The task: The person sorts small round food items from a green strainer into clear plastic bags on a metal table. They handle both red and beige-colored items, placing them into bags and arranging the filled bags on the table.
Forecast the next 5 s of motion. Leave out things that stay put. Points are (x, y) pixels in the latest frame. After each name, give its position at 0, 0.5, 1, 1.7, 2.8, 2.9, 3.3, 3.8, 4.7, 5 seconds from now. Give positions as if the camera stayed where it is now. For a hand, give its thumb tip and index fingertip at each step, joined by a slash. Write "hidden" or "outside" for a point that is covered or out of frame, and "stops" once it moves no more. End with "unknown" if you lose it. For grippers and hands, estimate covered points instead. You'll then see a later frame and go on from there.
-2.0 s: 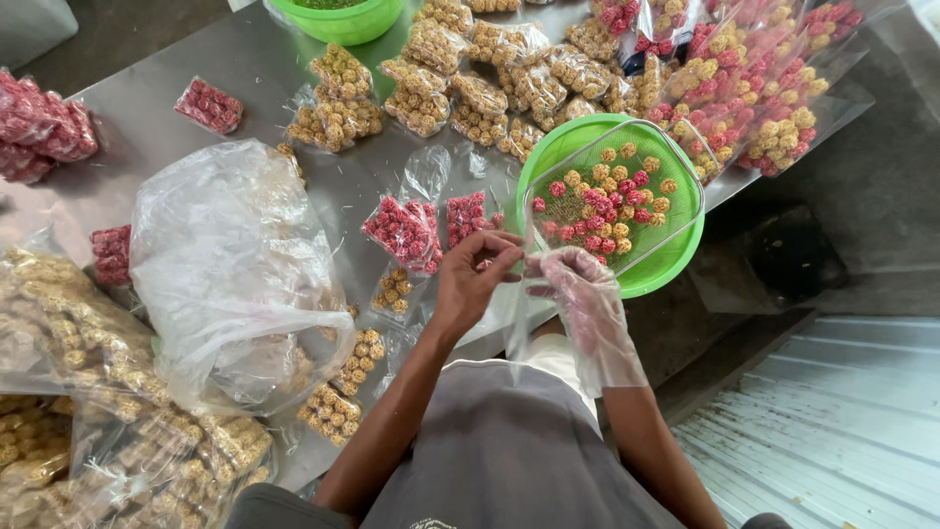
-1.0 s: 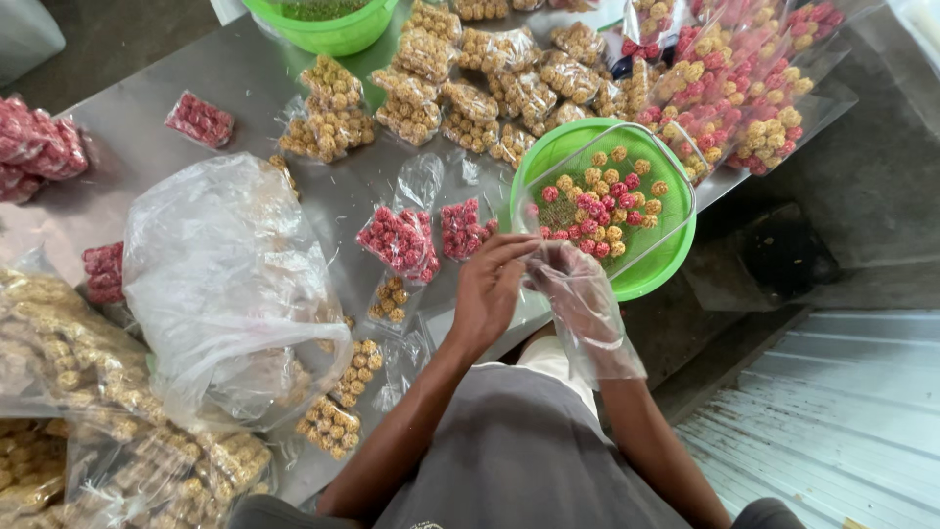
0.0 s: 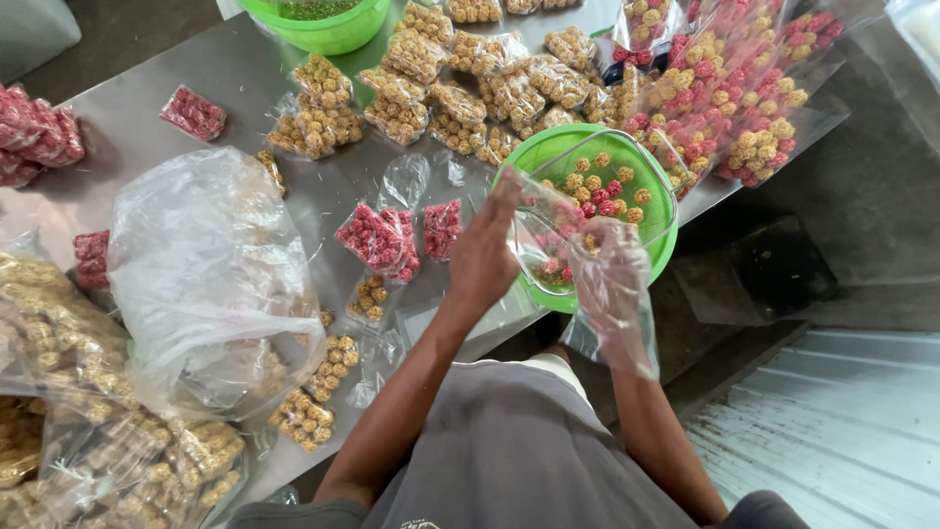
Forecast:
clear bag for mixed red and beige balls: (546, 228) (653, 237) (611, 203) (596, 199) (606, 182) (606, 183) (609, 185) (608, 182) (600, 188) (598, 186)
left hand: (490, 250)/(513, 187) (688, 307)/(707, 283) (586, 245)/(581, 185) (608, 236)/(566, 180) (614, 214)/(578, 164) (613, 215)/(578, 161) (629, 216)/(589, 158) (600, 207)/(580, 165) (619, 221)/(580, 160) (612, 213)/(576, 163)
right hand: (568, 249)/(576, 246) (627, 225)/(622, 213) (673, 186)/(651, 167) (614, 211)/(587, 207) (614, 209)/(623, 175) (617, 211)/(621, 182) (644, 167)/(636, 152) (648, 235)/(644, 191) (661, 163)/(626, 140) (615, 172)/(595, 152)

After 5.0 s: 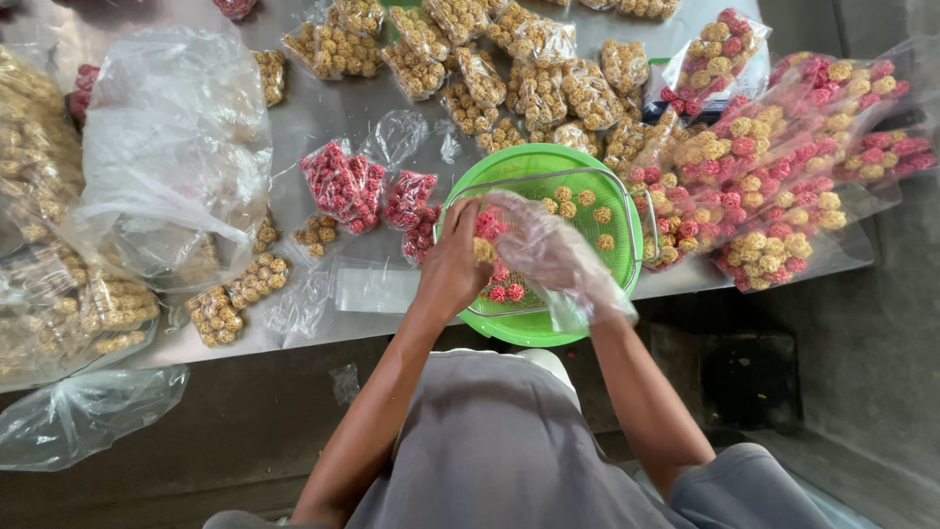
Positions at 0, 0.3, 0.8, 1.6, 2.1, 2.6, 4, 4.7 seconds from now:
clear bag for mixed red and beige balls: (489, 232) (479, 211) (497, 223) (491, 228) (498, 230) (494, 236) stops
left hand: (494, 265)/(474, 200) (453, 240)/(455, 170) (470, 264)/(472, 193) (476, 253)/(477, 199) (469, 256)/(473, 202) (496, 269)/(477, 197) (478, 258)/(468, 198) (475, 259)/(470, 198)
right hand: (499, 228)/(494, 197) (503, 210)/(501, 203) (488, 281)/(496, 262) (524, 224)/(527, 197) (517, 234)/(542, 192) (534, 214)/(535, 196) (546, 219)/(540, 188) (520, 277)/(519, 259)

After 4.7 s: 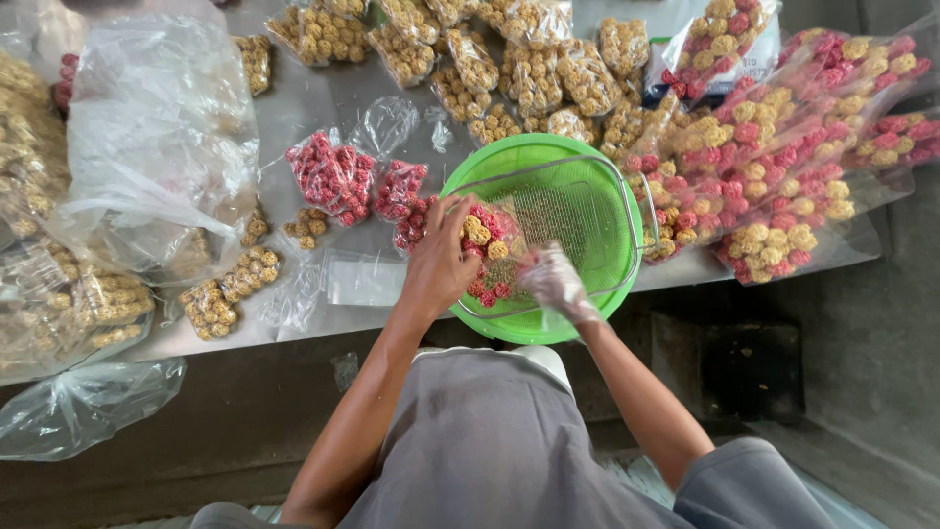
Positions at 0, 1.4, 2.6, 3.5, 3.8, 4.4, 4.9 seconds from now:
clear bag for mixed red and beige balls: (488, 232) (485, 224) (488, 169) (582, 12) stops
packet of red balls: (327, 175) (327, 175) (327, 175) (327, 175) (301, 178) (297, 186) (289, 152)
packet of mostly beige balls: (473, 62) (473, 62) (473, 62) (473, 62) (473, 62) (468, 66) (454, 108)
left hand: (473, 257)/(467, 195) (466, 248)/(458, 189) (433, 209)/(412, 169) (380, 319)/(375, 310) (329, 205)/(330, 215) (285, 214)/(277, 218) (320, 138)/(316, 129)
right hand: (520, 275)/(519, 257) (488, 298)/(481, 288) (500, 143)/(507, 114) (541, 67)/(545, 76) (456, 128)/(458, 121) (458, 83)/(486, 56) (460, 106)/(451, 84)

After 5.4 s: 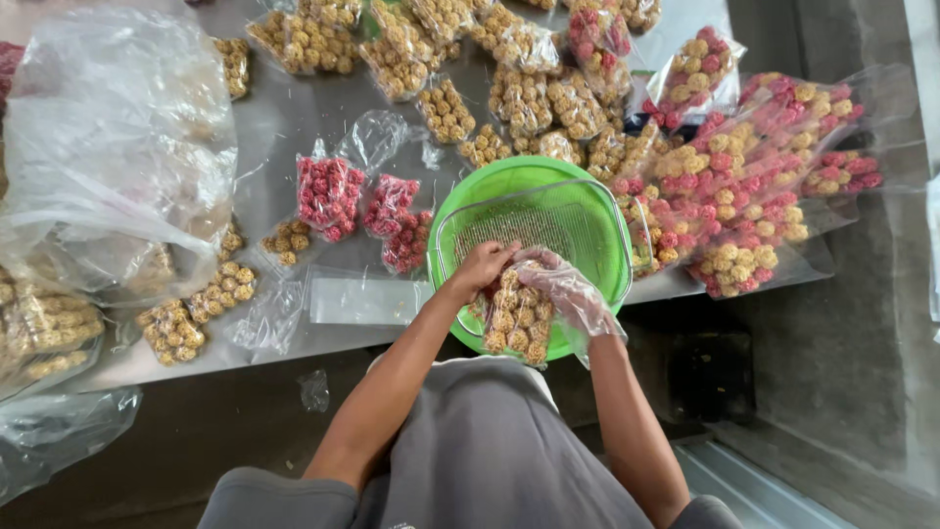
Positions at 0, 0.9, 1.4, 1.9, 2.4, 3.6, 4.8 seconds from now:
packet of mostly beige balls: (519, 313) (508, 324) (534, 311) (529, 294) (523, 280) (537, 301) (527, 354)
left hand: (518, 246)/(513, 257) (405, 374)/(390, 356) (533, 307)/(527, 312) (530, 299)/(512, 316) (524, 289)/(524, 321) (527, 305)/(528, 299) (527, 332)/(519, 325)
right hand: (527, 276)/(523, 260) (508, 302)/(510, 274) (542, 316)/(534, 305) (547, 303)/(535, 297) (541, 302)/(533, 308) (547, 311)/(550, 302) (547, 303)/(567, 291)

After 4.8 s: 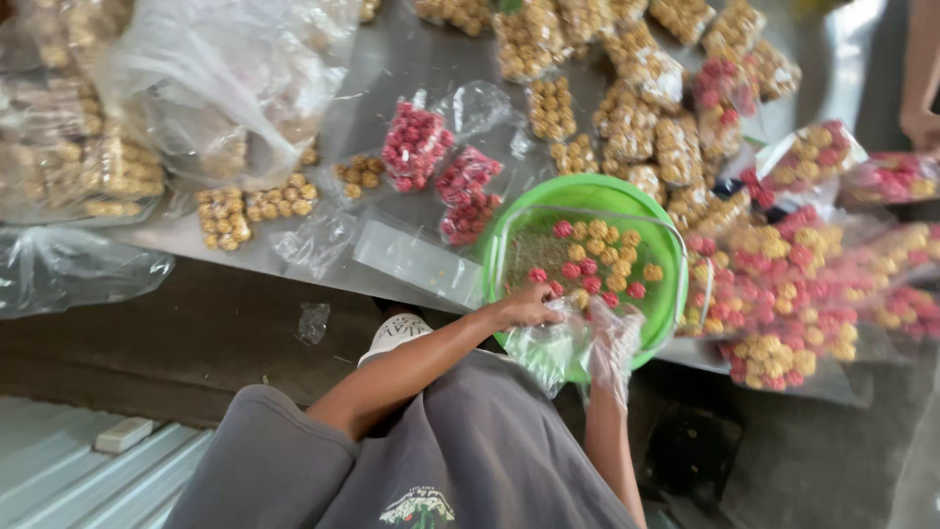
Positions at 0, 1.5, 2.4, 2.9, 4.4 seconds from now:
large translucent white plastic bag: (228, 73) outside (251, 77) stops
small clear bag with a few red balls: hidden hidden (198, 18) (342, 163) (532, 330)
left hand: (559, 322)/(552, 313) (224, 28)/(221, 24) outside/(152, 1) (292, 130)/(306, 132) (497, 346)/(500, 343)
right hand: (594, 302)/(615, 300) outside outside (362, 172)/(373, 147) (521, 358)/(520, 352)

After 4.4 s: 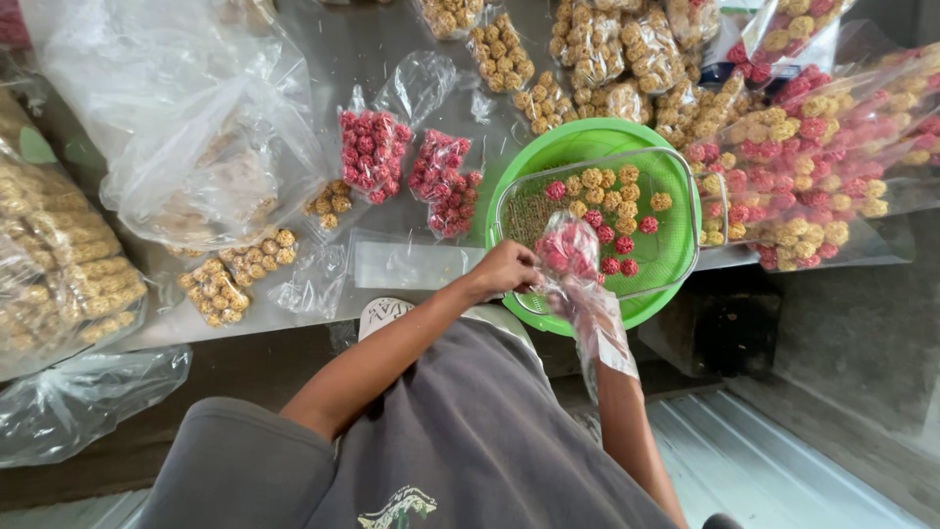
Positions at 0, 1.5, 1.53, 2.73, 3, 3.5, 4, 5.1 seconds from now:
small clear bag with a few red balls: (568, 253) (585, 285) (586, 284) (561, 347) (559, 347) (540, 333) (354, 259) hidden
small clear bag with a few beige balls: (329, 203) (334, 210) (334, 203) (561, 262) (559, 271) (538, 291) (344, 231) hidden
left hand: (541, 282)/(543, 278) (325, 196)/(319, 195) (326, 198)/(319, 198) (547, 250)/(555, 262) (543, 286)/(546, 290) (534, 301)/(530, 309) (328, 231)/(323, 220) (287, 228)/(265, 216)
right hand: (568, 283)/(564, 279) (591, 266)/(597, 253) (590, 266)/(597, 254) (567, 296)/(564, 297) (570, 284)/(557, 290) (551, 274)/(553, 270) (336, 189)/(300, 190) (355, 258)/(359, 243)

